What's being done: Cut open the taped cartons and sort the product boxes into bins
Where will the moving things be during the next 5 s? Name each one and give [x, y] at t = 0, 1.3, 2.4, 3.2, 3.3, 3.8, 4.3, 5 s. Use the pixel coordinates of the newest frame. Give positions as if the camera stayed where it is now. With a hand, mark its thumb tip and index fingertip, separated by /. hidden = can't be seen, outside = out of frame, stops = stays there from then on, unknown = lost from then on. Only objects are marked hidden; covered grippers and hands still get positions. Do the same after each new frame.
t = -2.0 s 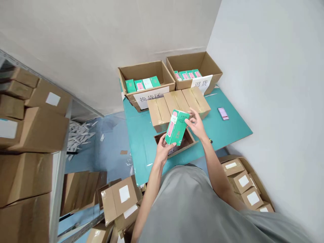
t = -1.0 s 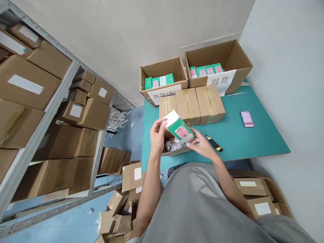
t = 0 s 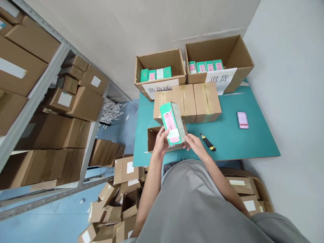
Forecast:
green and pink product box: [173, 124] [168, 128] [177, 125] [173, 122] [175, 121] [177, 122] [178, 122] [177, 114]
left hand: [170, 129]/[171, 126] [168, 132]/[168, 127] [174, 139]/[175, 126] [179, 136]/[166, 121] [178, 136]/[166, 121] [174, 135]/[172, 129] [177, 135]/[171, 129] [172, 121]/[173, 119]
right hand: [184, 136]/[182, 138] [181, 139]/[184, 133] [184, 137]/[179, 134] [175, 142]/[182, 127] [176, 141]/[184, 126] [184, 138]/[183, 130] [185, 137]/[183, 130] [181, 125]/[181, 119]

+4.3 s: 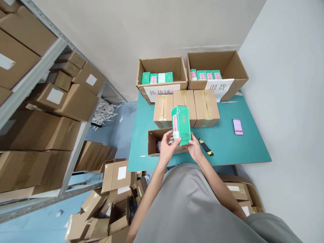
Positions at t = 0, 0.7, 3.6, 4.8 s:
green and pink product box: [181, 126] [180, 118] [176, 81] hidden
left hand: [181, 138]/[174, 132] [176, 125]/[176, 123] [173, 89]/[175, 90] unknown
right hand: [188, 141]/[185, 134] [185, 128]/[183, 123] unknown

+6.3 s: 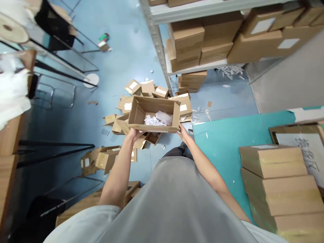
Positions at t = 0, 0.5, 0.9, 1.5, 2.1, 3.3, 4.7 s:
open carton with packing paper: [154, 115] [59, 114] [76, 129] hidden hidden hidden hidden
taped brown carton with white labels: [294, 228] [294, 228] [294, 228] [294, 228] [294, 228] outside [226, 177]
left hand: [139, 119]/[143, 121] [51, 142]/[67, 135] unknown
right hand: [178, 123]/[176, 122] [122, 107]/[123, 109] [150, 127]/[151, 128] [202, 138]/[200, 137] [266, 224]/[261, 218] outside [217, 192]/[223, 197]

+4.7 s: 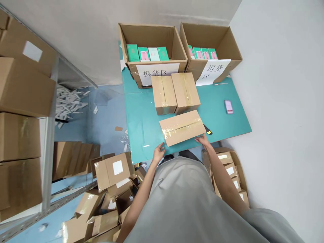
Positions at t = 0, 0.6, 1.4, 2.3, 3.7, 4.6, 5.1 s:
taped brown carton with white labels: [182, 128] [178, 134] [178, 130] [180, 136] [177, 132] [177, 136] [177, 130]
left hand: [166, 148]/[165, 142] [159, 142]/[158, 139] [158, 144]/[155, 142] [167, 154]/[162, 147] [162, 153]/[162, 152] [160, 148]/[158, 145] [163, 149]/[161, 146]
right hand: [195, 136]/[198, 129] [195, 136]/[196, 131] [198, 134]/[196, 135] [197, 143]/[196, 142] [196, 140]/[197, 142] [199, 132]/[197, 132] [192, 140]/[194, 139]

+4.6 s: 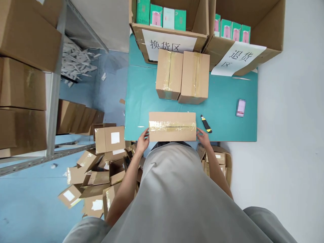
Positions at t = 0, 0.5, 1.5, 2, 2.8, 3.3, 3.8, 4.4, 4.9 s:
taped brown carton with white labels: [172, 126] [173, 121] [179, 125] [193, 128] [169, 127] [153, 127] [152, 128] [172, 126] [183, 123]
left hand: [152, 133]/[151, 130] [154, 136]/[154, 132] [167, 134]/[164, 128] [201, 158]/[204, 142] [150, 133]/[149, 133] [130, 133]/[130, 137] [129, 131]/[130, 135] [157, 129]/[152, 123] [186, 135]/[181, 123]
right hand: [196, 128]/[195, 128] [187, 135]/[189, 134] [199, 128]/[199, 134] unknown

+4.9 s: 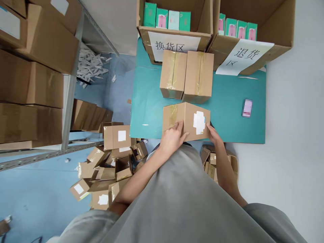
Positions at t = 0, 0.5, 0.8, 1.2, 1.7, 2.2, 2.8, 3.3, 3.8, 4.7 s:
taped brown carton with white labels: [186, 122] [173, 123] [178, 116] [179, 124] [177, 121] stops
taped brown carton: [198, 76] [198, 76] [198, 76] [198, 76] [197, 77] [205, 80] [216, 78] stops
taped brown carton: [173, 74] [173, 74] [173, 74] [173, 74] [173, 74] [179, 76] [191, 76] [192, 73] stops
black and yellow utility knife: [212, 125] [212, 125] [212, 125] [212, 125] [212, 125] [212, 125] [212, 125] [210, 123] [178, 112] [133, 113]
left hand: [188, 133]/[184, 121] [156, 119]/[156, 121] [145, 119]/[152, 124] [155, 126]/[155, 129] [157, 86]/[155, 85] [172, 91]/[167, 88] [181, 90]/[179, 86] [167, 120]/[155, 109] [163, 120]/[161, 111] [163, 124]/[163, 112]
right hand: [206, 123]/[203, 124] [187, 128]/[190, 122] [208, 120]/[199, 121] [200, 131]/[200, 131] [203, 91]/[206, 91] [209, 94]/[210, 94] [215, 96]/[215, 98] [206, 127]/[208, 126] [188, 112]/[188, 115] [164, 120]/[168, 119]

